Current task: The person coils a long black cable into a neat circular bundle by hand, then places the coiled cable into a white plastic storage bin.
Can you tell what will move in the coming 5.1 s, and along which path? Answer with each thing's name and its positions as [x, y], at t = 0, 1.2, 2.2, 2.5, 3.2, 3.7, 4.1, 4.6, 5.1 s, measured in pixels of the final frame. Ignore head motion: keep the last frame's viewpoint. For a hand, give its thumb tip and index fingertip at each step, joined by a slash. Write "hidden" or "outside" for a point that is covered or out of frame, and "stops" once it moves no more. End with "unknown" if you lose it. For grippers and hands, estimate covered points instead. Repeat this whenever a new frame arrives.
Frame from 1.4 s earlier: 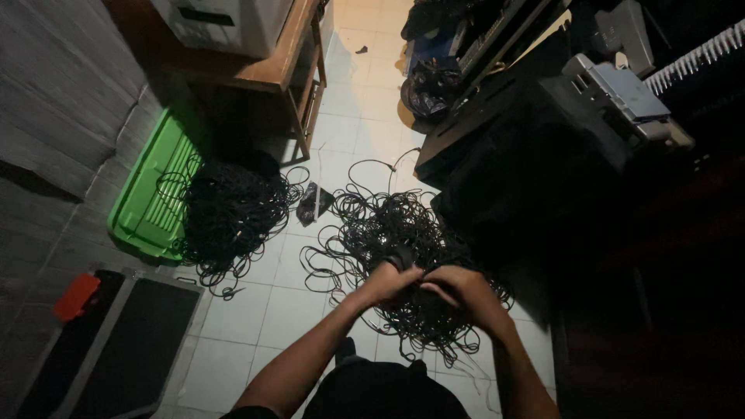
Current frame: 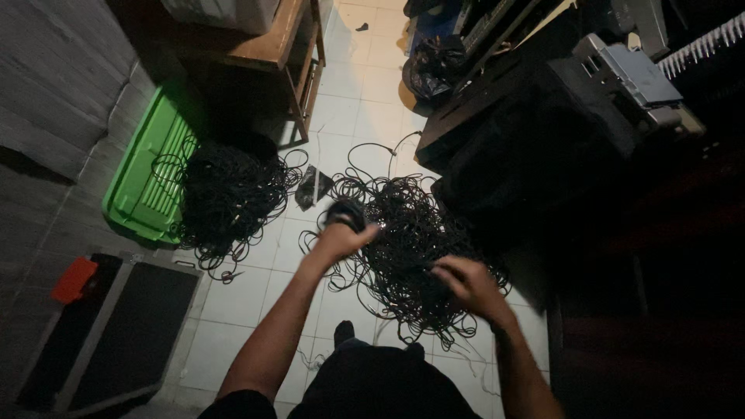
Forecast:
coiled black cable: [347, 219] [334, 181] [347, 204] [368, 201] [396, 250] [369, 201] [425, 274] [369, 212] [344, 179]
left hand: [377, 231]/[364, 233] [366, 180]/[366, 185] [350, 183]/[358, 193] [402, 213]/[391, 213] [393, 233]/[395, 249] [380, 193]/[386, 203] [438, 258]/[436, 275] [353, 186]/[364, 202] [373, 187]/[373, 192]
right hand: [435, 273]/[433, 269] [431, 273]/[434, 281] [423, 278]/[422, 273] [438, 274]/[437, 276] [431, 245]/[425, 241] [419, 276]/[417, 270] [452, 247]/[454, 236] [423, 258]/[419, 266] [415, 284]/[423, 294]

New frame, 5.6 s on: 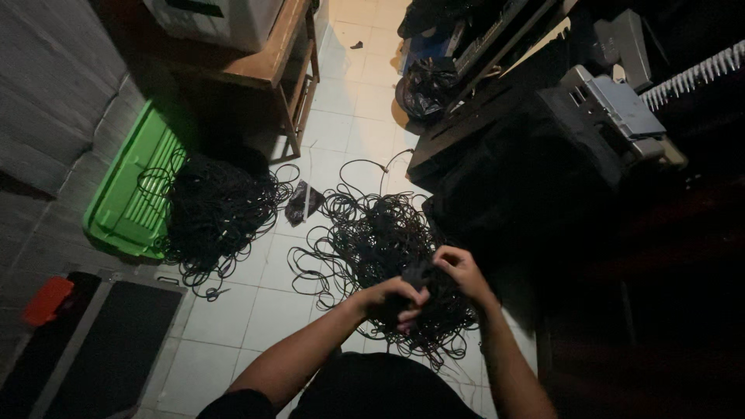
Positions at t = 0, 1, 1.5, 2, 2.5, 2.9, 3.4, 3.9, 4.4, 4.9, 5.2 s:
coiled black cable: [409, 296] [410, 289] [391, 282] [333, 204] [414, 312] [354, 261] [361, 258] [396, 297] [345, 206] [402, 263] [407, 293]
left hand: [416, 296]/[412, 304] [425, 274]/[423, 289] [364, 265]/[365, 283] [352, 197]/[356, 204] [418, 320]/[420, 325] [353, 258]/[359, 265] [388, 275]/[378, 278] [398, 313]/[400, 318] [360, 210]/[364, 206] [420, 276]/[411, 283] [406, 260]/[419, 303]
right hand: [437, 262]/[435, 263] [439, 269]/[436, 264] [426, 266]/[423, 277] [408, 310]/[415, 319] [435, 279]/[433, 276] [404, 308]/[403, 318] [429, 314]/[426, 313] [433, 266]/[429, 269] [412, 292]/[414, 294] [438, 274]/[436, 266] [445, 250]/[441, 244]

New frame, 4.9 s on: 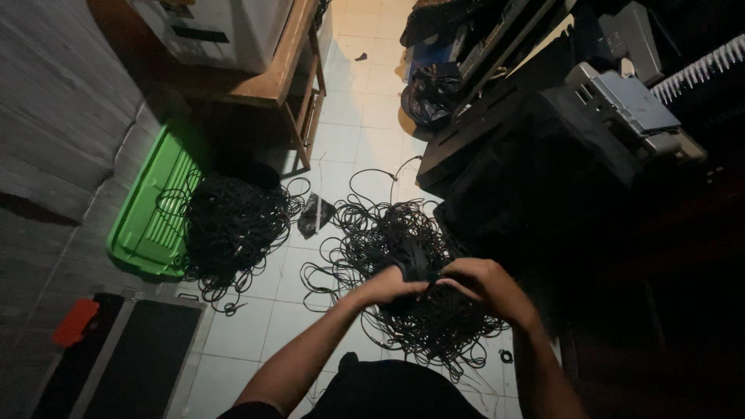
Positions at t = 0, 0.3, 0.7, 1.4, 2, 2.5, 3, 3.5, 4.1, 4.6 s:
coiled black cable: [409, 275] [414, 305] [391, 268] [412, 302] [389, 277] [334, 234] [411, 302] [388, 266] [371, 238] [417, 305]
left hand: [428, 287]/[419, 294] [411, 272]/[426, 315] [362, 268]/[376, 276] [420, 288]/[428, 299] [367, 273]/[382, 288] [333, 216]/[345, 219] [423, 305]/[421, 294] [359, 267]/[382, 276] [399, 253]/[391, 256] [411, 311]/[424, 321]
right hand: [445, 285]/[442, 277] [451, 260]/[447, 254] [421, 280]/[415, 289] [438, 291]/[439, 273] [421, 284]/[417, 287] [431, 323]/[441, 339] [440, 298]/[448, 288] [433, 283]/[434, 295] [444, 299]/[443, 293] [449, 270]/[448, 268]

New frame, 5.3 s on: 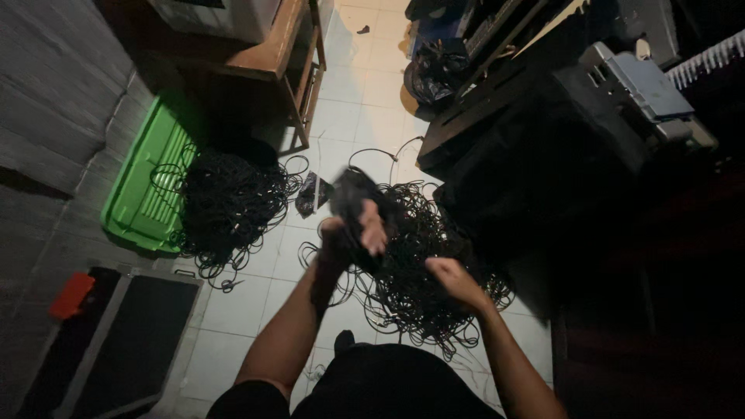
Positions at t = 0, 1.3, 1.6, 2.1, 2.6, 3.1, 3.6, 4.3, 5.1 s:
coiled black cable: [362, 220] [421, 304] [419, 294] [412, 283] [420, 269] [433, 263] [435, 251] [434, 244] [426, 267]
left hand: [337, 221]/[362, 223] [409, 281]/[427, 321] [391, 266]/[408, 298] [385, 252]/[404, 285] [415, 275]/[413, 251] [425, 262]/[427, 242] [429, 249]/[421, 226] [427, 240]/[413, 215] [419, 267]/[398, 247]
right hand: [434, 262]/[429, 262] [437, 261]/[430, 259] [443, 255]/[428, 255] [428, 278]/[422, 253] [429, 263]/[434, 242] [447, 256]/[443, 241] [463, 230]/[443, 232] [478, 242]/[474, 235] [461, 247]/[462, 256]

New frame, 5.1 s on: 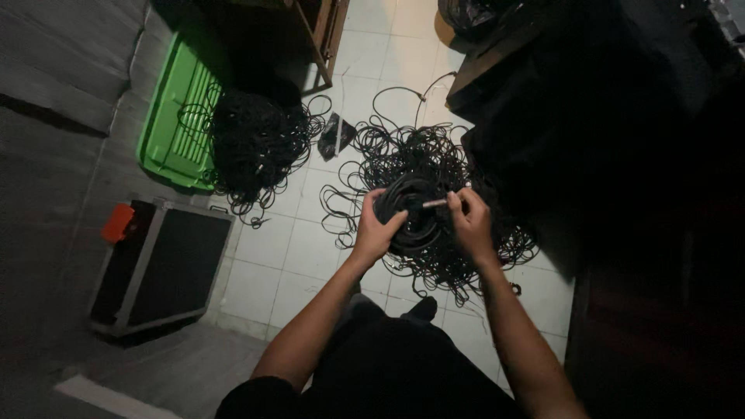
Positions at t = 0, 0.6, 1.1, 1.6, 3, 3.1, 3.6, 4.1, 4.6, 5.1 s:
coiled black cable: [411, 214] [302, 205] [270, 168] [311, 124] outside outside outside outside outside outside
left hand: [404, 214]/[385, 193] [297, 201]/[289, 183] [259, 164]/[249, 152] [300, 118]/[292, 109] outside outside outside outside outside outside
right hand: [450, 195]/[452, 205] [323, 183]/[319, 169] [281, 164]/[295, 139] [315, 122]/[329, 101] outside outside outside outside outside outside

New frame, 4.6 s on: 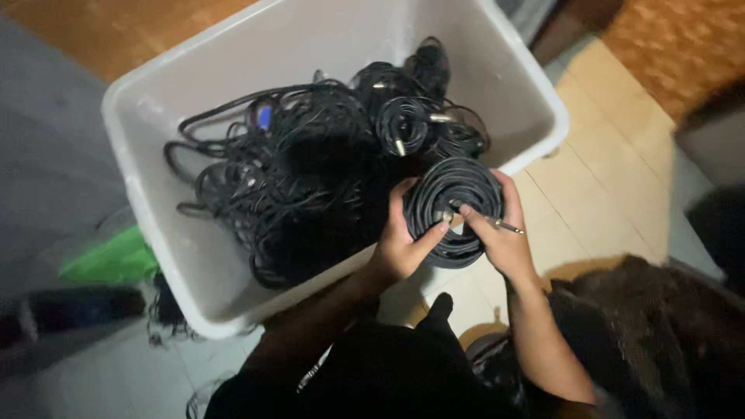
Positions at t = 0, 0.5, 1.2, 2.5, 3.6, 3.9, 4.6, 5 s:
coiled black cable: [454, 212] [446, 104] [392, 67] hidden hidden hidden hidden hidden
left hand: [445, 227]/[421, 179] [440, 119]/[409, 85] [387, 72]/[373, 56] [368, 407]/[344, 401] outside outside outside outside
right hand: [467, 209]/[486, 173] [457, 105]/[470, 62] [399, 63]/[410, 49] [374, 318]/[357, 319] outside outside outside outside

